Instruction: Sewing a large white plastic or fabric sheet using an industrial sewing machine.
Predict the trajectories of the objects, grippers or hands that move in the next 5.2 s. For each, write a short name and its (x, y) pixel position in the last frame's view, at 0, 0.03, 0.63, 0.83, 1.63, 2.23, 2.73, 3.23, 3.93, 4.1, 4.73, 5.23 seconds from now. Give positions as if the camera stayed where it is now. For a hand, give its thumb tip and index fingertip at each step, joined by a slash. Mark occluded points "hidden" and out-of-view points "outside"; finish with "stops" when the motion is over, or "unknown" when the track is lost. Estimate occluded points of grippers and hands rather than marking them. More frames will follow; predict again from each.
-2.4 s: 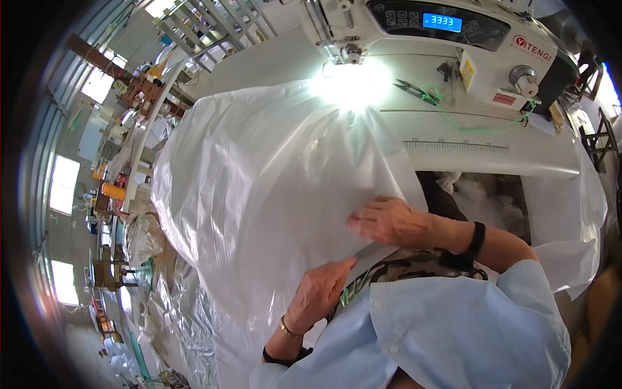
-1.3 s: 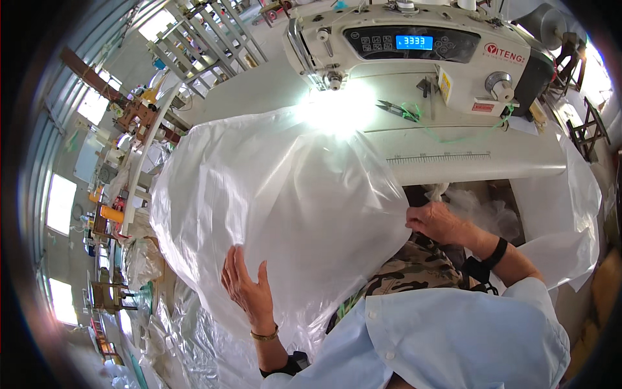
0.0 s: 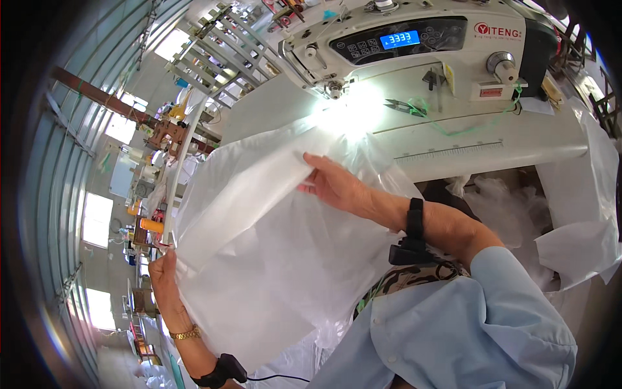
large white plastic sheet: (272, 233) (269, 236) (293, 221) (299, 214) (292, 209) (304, 204) (300, 207) (299, 204) (284, 204) (283, 211) stops
left hand: (167, 250)/(175, 275) (167, 251)/(176, 276) (270, 291)/(262, 287) (334, 260)/(325, 245) (334, 212)/(338, 211) (370, 226)/(367, 230) (365, 228)/(362, 231) (360, 232)/(365, 231) (351, 221)/(351, 229) (356, 221)/(356, 228) (368, 218)/(370, 227) (366, 220)/(368, 229)
right hand: (302, 159)/(294, 159) (300, 161)/(288, 160) (334, 270)/(337, 275) (328, 274)/(340, 281) (351, 127)/(349, 125) (407, 208)/(416, 205) (387, 234)/(392, 228) (371, 246)/(369, 238) (367, 241)/(358, 223) (378, 265)/(371, 260) (423, 230)/(422, 226) (442, 200)/(445, 192)

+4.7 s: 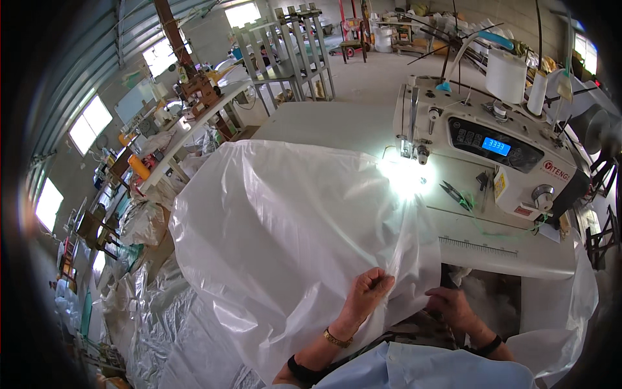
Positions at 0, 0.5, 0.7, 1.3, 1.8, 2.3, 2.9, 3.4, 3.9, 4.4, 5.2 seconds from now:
large white plastic sheet: (301, 233) (308, 234) (308, 235) (306, 234) (307, 236) (310, 234) (325, 240) (340, 238) (327, 235) (330, 239) (333, 236)
right hand: (427, 304)/(424, 300) (474, 286)/(475, 280) (524, 313)/(571, 276) (495, 278)/(542, 244) (481, 260)/(511, 223) (466, 253)/(483, 221) (458, 269)/(469, 247) (431, 280)/(445, 282) (421, 280)/(429, 281) (411, 298)/(422, 299) (382, 318)/(395, 308)

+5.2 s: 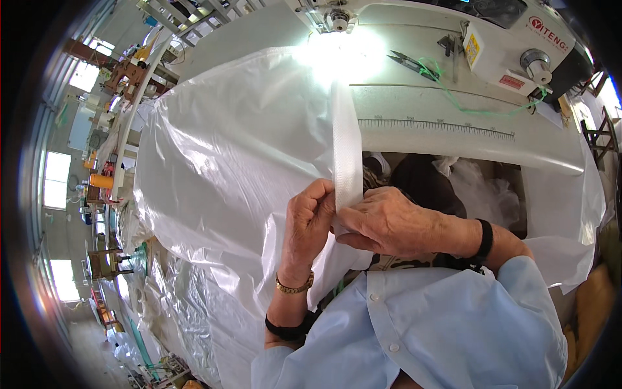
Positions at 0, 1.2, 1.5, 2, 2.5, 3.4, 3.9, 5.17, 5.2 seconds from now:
large white plastic sheet: (251, 160) (237, 150) (239, 156) (235, 157) (237, 159) (250, 147) (247, 143) (258, 153) (258, 153)
left hand: (338, 191)/(344, 198) (311, 208)/(310, 209) (314, 207)/(312, 205) (314, 210)/(312, 203) (311, 207)/(311, 197) (321, 208)/(312, 185) (312, 196)/(309, 192) (359, 198)/(363, 173) (357, 198)/(361, 173)
right hand: (347, 243)/(357, 227) (337, 191)/(338, 185) (346, 75)/(346, 70) (344, 93)/(341, 91) (338, 69)/(332, 70) (331, 76)/(330, 72) (340, 74)/(334, 71) (343, 76)/(342, 59) (344, 76)/(344, 58)

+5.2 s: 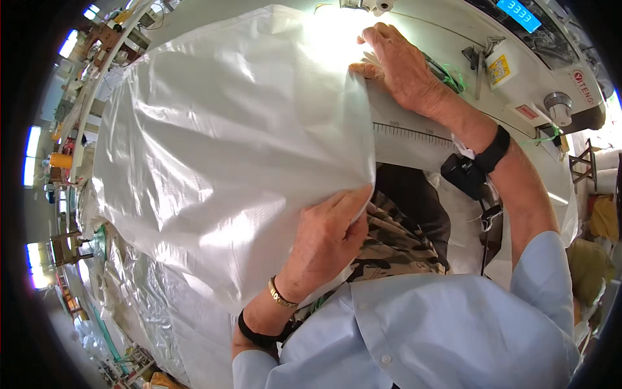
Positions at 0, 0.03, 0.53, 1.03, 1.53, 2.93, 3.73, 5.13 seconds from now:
large white plastic sheet: (238, 146) (237, 146) (228, 147) (227, 148) (224, 134) (220, 170) (225, 163) (274, 172)
left hand: (361, 216)/(370, 188) (358, 215)/(367, 187) (340, 212)/(349, 187) (339, 194)/(344, 171) (332, 143)/(334, 125) (231, 111)/(223, 81) (224, 108)/(217, 80) (219, 113)/(215, 83)
right hand: (356, 64)/(360, 44) (357, 64)/(362, 43) (349, 73)/(368, 64) (352, 72)/(361, 51) (356, 73)/(355, 58) (384, 134)/(382, 116) (294, 254)/(305, 238) (439, 242)/(444, 232)

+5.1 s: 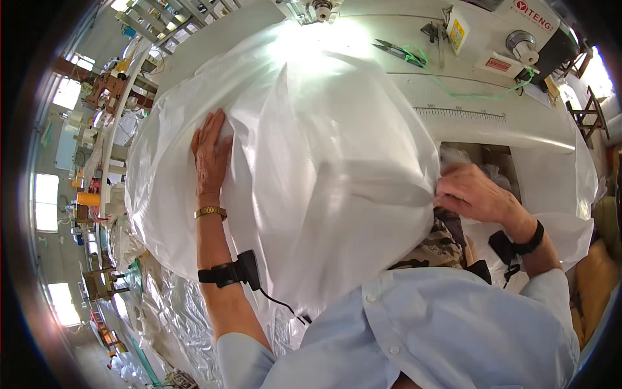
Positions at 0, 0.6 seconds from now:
large white plastic sheet: (277, 170) (265, 173)
left hand: (229, 135)/(221, 112) (302, 244)/(269, 216)
right hand: (436, 207)/(440, 197) (324, 141)/(322, 108)

